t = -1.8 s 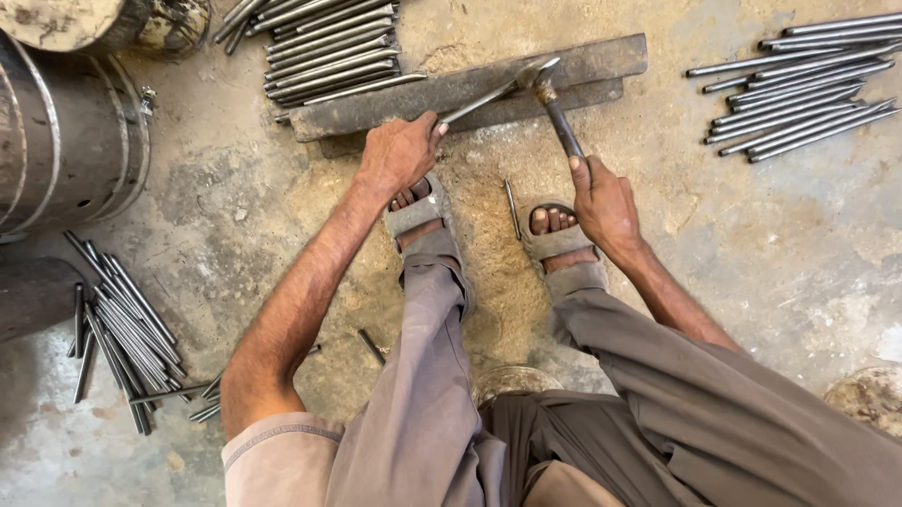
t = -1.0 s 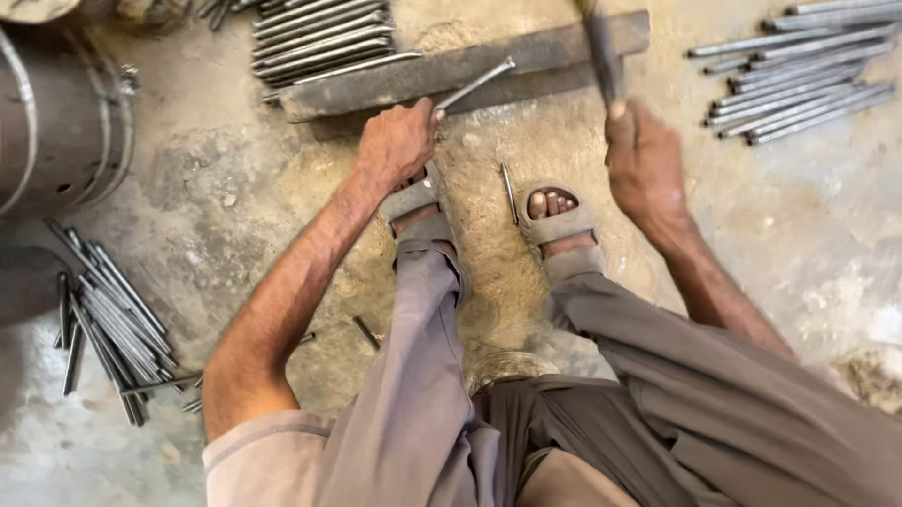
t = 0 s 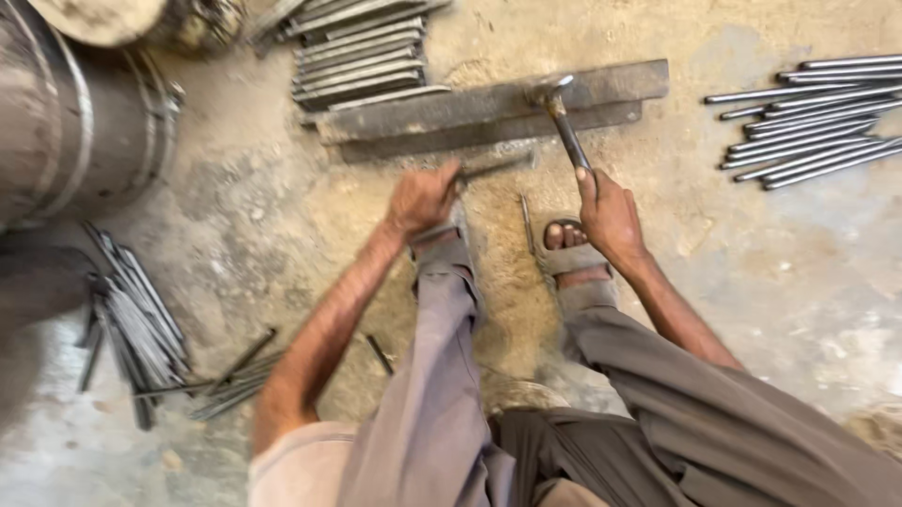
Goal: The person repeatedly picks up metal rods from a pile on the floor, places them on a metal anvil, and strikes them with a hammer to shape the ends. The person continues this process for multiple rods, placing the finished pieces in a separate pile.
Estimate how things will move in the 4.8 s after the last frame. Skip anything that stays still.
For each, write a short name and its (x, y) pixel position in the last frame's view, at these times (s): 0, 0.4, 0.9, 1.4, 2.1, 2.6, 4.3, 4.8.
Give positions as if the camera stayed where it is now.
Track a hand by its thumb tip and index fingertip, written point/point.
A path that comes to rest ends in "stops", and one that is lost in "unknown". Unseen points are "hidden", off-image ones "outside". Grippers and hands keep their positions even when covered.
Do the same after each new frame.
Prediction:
hammer: (567, 132) (567, 134) (585, 140) (688, 108) (596, 107) (579, 132) hidden hidden
steel rod: (492, 168) (484, 178) (507, 116) (507, 118) (508, 122) (507, 158) hidden hidden
left hand: (468, 179)/(452, 180) (465, 181)/(457, 187) (478, 142)/(458, 147) (476, 143)/(456, 148) (486, 144)/(462, 152) (478, 173)/(468, 174) (210, 269)/(177, 267) (275, 344)/(254, 324)
right hand: (583, 171)/(588, 187) (585, 175)/(591, 195) (601, 177)/(606, 192) (665, 160)/(647, 168) (606, 147)/(616, 164) (596, 169)/(602, 188) unknown

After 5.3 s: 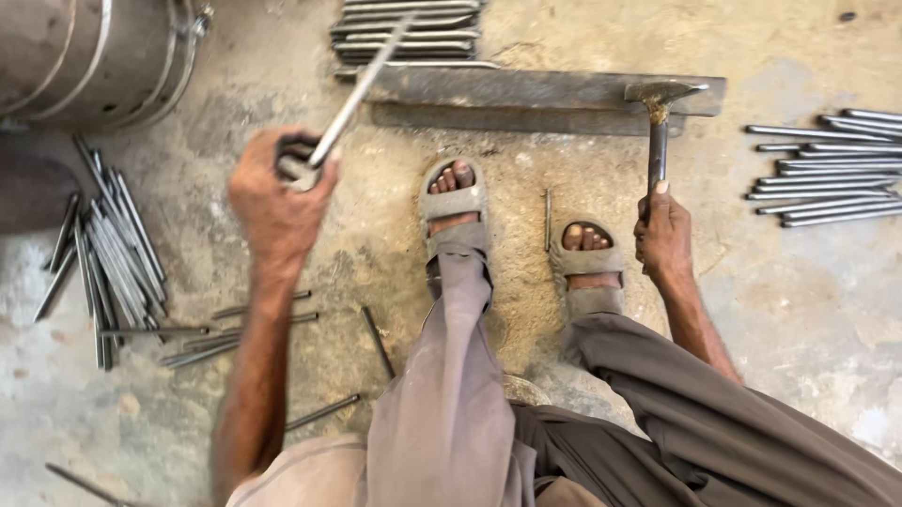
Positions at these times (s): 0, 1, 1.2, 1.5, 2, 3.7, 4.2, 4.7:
hammer: (658, 145) (650, 148) (696, 122) (626, 131) (638, 126) (879, 148) (807, 107) (671, 122)
steel rod: (358, 93) (535, 110) (529, 113) (530, 110) stops
left hand: (331, 153)/(312, 143) (484, 139)/(472, 146) (480, 136)/(463, 148) (482, 129)/(458, 139) (488, 128)/(460, 138) (492, 133)/(479, 128) (494, 131)/(481, 123) (480, 127)/(475, 123)
right hand: (663, 187)/(643, 216) (660, 192)/(642, 223) (700, 190)/(672, 213) (645, 164)/(634, 182) (646, 160)/(643, 173) (833, 204)/(762, 189) (759, 179)/(709, 185) (664, 167)/(647, 169)

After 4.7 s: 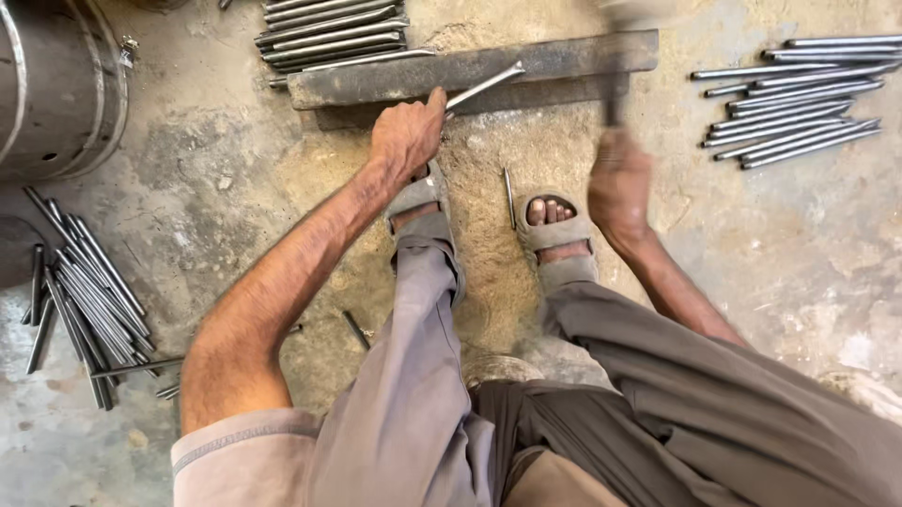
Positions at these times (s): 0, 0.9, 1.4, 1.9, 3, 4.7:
hammer: (615, 85) (544, 101) (565, 93) (554, 82) (576, 102) hidden
steel rod: (482, 87) (455, 183) (472, 85) (478, 95) (482, 108) hidden
left hand: (431, 118)/(426, 114) (454, 177)/(451, 166) (439, 137)/(423, 123) (438, 127)/(431, 119) (456, 131)/(441, 127) (278, 309)/(265, 287)
right hand: (613, 131)/(600, 136) (556, 141)/(560, 158) (580, 133)/(578, 156) (582, 127)/(579, 148) (590, 142)/(598, 162) (635, 201)/(625, 231)

